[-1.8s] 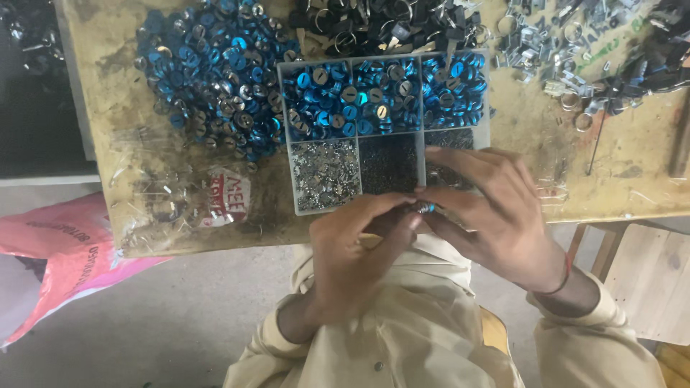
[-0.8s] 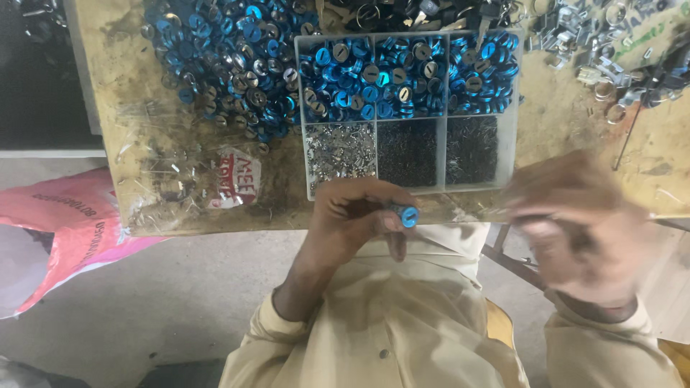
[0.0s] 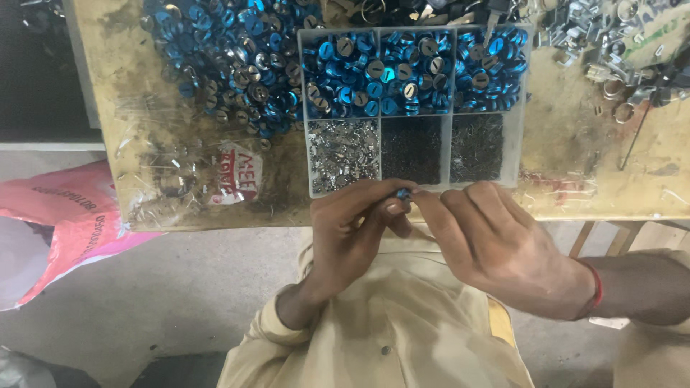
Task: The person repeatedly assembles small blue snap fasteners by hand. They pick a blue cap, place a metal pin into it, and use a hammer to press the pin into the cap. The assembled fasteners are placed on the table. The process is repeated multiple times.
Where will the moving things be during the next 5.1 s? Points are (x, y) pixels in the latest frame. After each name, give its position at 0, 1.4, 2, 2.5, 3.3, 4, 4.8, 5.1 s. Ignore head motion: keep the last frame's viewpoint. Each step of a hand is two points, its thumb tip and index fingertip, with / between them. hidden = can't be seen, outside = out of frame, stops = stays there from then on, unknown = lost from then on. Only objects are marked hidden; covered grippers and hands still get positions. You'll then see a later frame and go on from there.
metal lock cylinder: (397, 198) (285, 175) (260, 157) (240, 143) (375, 202) (394, 182) (428, 210) (424, 209)
black-headed keys on ring: hidden hidden hidden (284, 72) hidden hidden (565, 116) (565, 116)
blue slotted lock cap: (403, 194) (281, 169) (281, 133) hidden hidden hidden hidden hidden
left hand: (399, 200)/(409, 182) (284, 173)/(284, 153) (283, 146)/(273, 129) (229, 156)/(245, 135) (365, 198)/(377, 189) (387, 180)/(398, 173) (410, 210)/(420, 206) (411, 214)/(416, 210)
right hand: (457, 226)/(429, 183) (320, 182)/(284, 150) (312, 158)/(285, 114) (262, 60)/(263, 44) (404, 215)/(403, 195) (504, 100)/(489, 87) (457, 209)/(442, 205) (451, 208)/(442, 205)

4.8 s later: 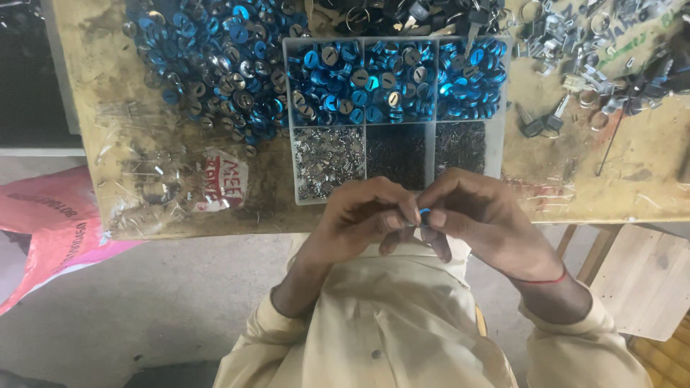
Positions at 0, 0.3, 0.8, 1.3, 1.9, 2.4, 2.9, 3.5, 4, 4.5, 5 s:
metal lock cylinder: (413, 217) (409, 216) (390, 231) (395, 221) (394, 211) hidden hidden hidden hidden hidden hidden
black-headed keys on ring: (542, 123) (542, 123) (542, 123) (528, 129) (432, 209) hidden hidden hidden hidden hidden hidden
blue slotted lock cap: (425, 213) (420, 216) (398, 234) (407, 227) (402, 214) hidden hidden hidden hidden hidden hidden
metal lock cylinder: hidden hidden hidden hidden hidden hidden hidden (676, 71) (400, 207) (364, 211) (344, 193)
black-headed keys on ring: hidden hidden hidden hidden hidden hidden hidden outside (546, 156) (394, 207) (368, 175)
blue slotted lock cap: hidden hidden hidden hidden hidden hidden hidden (687, 85) (519, 154) (374, 213) (347, 188)
left hand: (396, 217)/(405, 212) (397, 220)/(402, 216) (394, 235)/(406, 211) (398, 225)/(407, 216) (398, 218)/(407, 205) (394, 229)/(406, 187) (371, 187)/(377, 150) (392, 202)/(409, 166) (400, 218)/(409, 203) (367, 217)/(381, 207) (346, 196)/(355, 177)
right hand: (441, 215)/(427, 211) (435, 214)/(427, 211) (414, 236)/(438, 203) (523, 135)/(527, 126) (436, 218)/(435, 210) (456, 262)/(392, 230) (680, 89)/outside (665, 106)/(677, 96) (430, 234)/(421, 200) (424, 223)/(419, 207) (408, 220)/(364, 185)

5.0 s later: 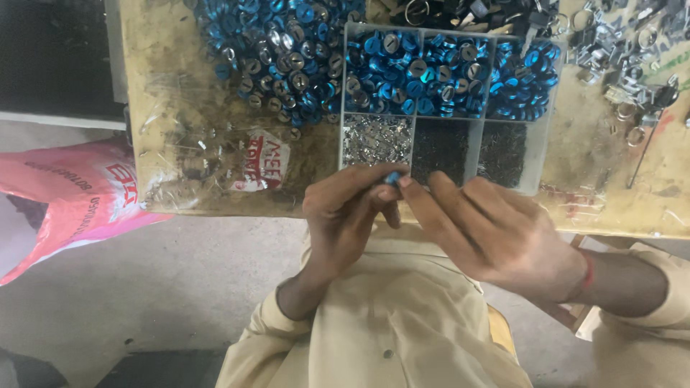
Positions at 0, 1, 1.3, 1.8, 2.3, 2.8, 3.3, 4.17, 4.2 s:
metal lock cylinder: (388, 182) (327, 137) (364, 162) (394, 188) (424, 197) (439, 207) (434, 212) (444, 212) (445, 213)
black-headed keys on ring: (422, 165) (374, 80) (465, 124) (575, 177) (604, 122) (604, 122) (604, 122) (596, 125) (596, 125)
blue slotted lock cap: hidden hidden hidden hidden hidden (456, 210) (441, 214) (456, 221) (457, 221)
left hand: (391, 186)/(400, 168) (311, 143)/(334, 128) (358, 163)/(377, 149) (389, 184)/(399, 179) (415, 193)/(425, 189) (430, 202)/(440, 201) (433, 210)/(436, 199) (447, 214)/(456, 213) (447, 214)/(456, 212)
right hand: (452, 214)/(417, 175) (339, 79)/(332, 49) (385, 183)/(370, 156) (545, 152)/(553, 135) (485, 79)/(490, 64) (474, 208)/(466, 200) (449, 212)/(451, 206) (589, 137)/(600, 117) (591, 134)/(602, 115)

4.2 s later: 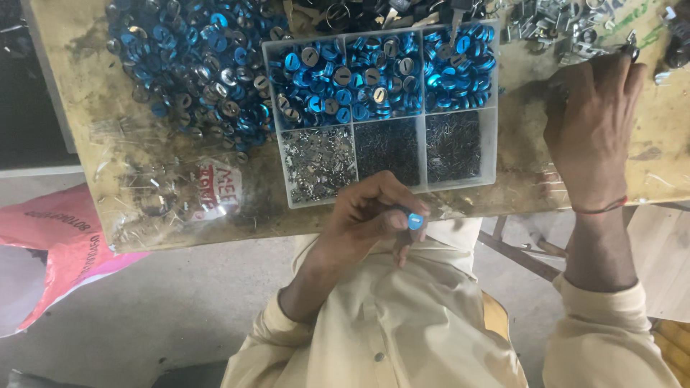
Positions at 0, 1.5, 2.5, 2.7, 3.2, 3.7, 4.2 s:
blue-capped lock cylinder: hidden hidden (647, 99) (466, 195) (417, 204) (385, 210) (387, 220)
black-headed keys on ring: hidden hidden outside (500, 204) (454, 214) (480, 203) (515, 188)
left hand: (404, 215)/(415, 211) (341, 199)/(359, 136) (420, 209)/(444, 172) (453, 202)/(471, 175) (417, 213)/(425, 198) (386, 216)/(400, 202) (386, 227)/(401, 216)

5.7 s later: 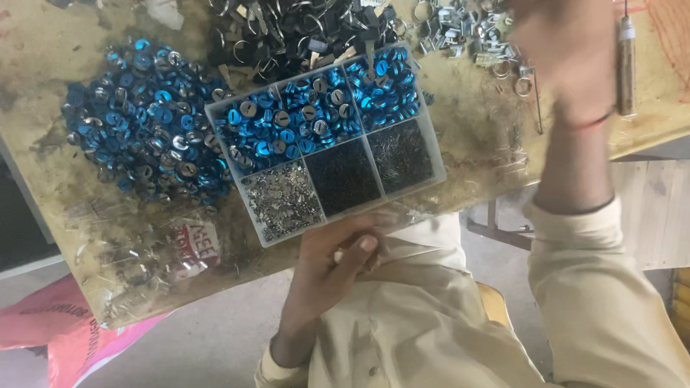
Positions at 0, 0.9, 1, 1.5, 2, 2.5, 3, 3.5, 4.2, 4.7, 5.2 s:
metal lock cylinder: hidden hidden (503, 86) (374, 202) (349, 225) (355, 227) (337, 214) (304, 217) (256, 222) (337, 211) (358, 220)
black-headed keys on ring: hidden hidden (537, 48) (408, 203) (513, 153) (412, 215) hidden hidden (320, 180) (402, 228) (469, 91)
blue slotted lock cap: hidden hidden (519, 71) (385, 201) (361, 226) (367, 225) (340, 208) (273, 196) hidden hidden hidden
left hand: (369, 239)/(387, 221) (389, 231)/(390, 189) (394, 220)/(388, 169) (379, 210)/(384, 190) (362, 231)/(366, 210) (366, 234)/(367, 210) (338, 217)/(332, 196) (278, 205)/(270, 190) (246, 232)/(263, 206) (331, 216)/(339, 200) (350, 218)/(360, 209)

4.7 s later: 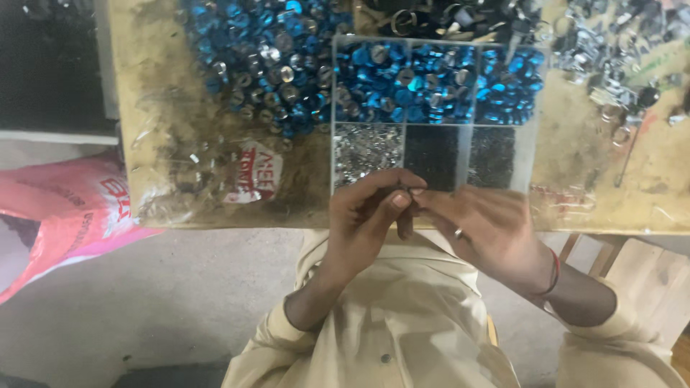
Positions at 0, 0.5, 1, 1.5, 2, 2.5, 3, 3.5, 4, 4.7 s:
metal lock cylinder: (408, 192) (425, 207) (432, 210) (447, 209) (446, 233) (450, 246) (443, 229) (439, 237) (437, 204) hidden
black-headed keys on ring: (457, 231) (575, 123) (571, 124) (568, 125) (568, 125) (568, 125) (568, 125) (562, 122) (513, 214) hidden
blue slotted lock cap: hidden hidden (520, 80) (476, 205) (467, 228) (459, 249) (456, 234) (452, 241) (449, 207) hidden
left hand: (405, 195)/(416, 182) (419, 203)/(430, 198) (424, 206)/(436, 203) (438, 209)/(445, 208) (437, 235)/(444, 231) (450, 250)/(463, 219) (447, 233)/(457, 226) (441, 242)/(451, 233) (437, 215)/(447, 200) (440, 216)/(448, 207)
right hand: (447, 210)/(439, 191) (554, 117)/(559, 100) (528, 85)/(519, 71) (488, 209)/(471, 190) (464, 229)/(467, 227) (470, 251)/(481, 240) (594, 119)/(591, 113) (553, 122)/(565, 116) (537, 212)/(539, 197) (501, 233)/(478, 190)

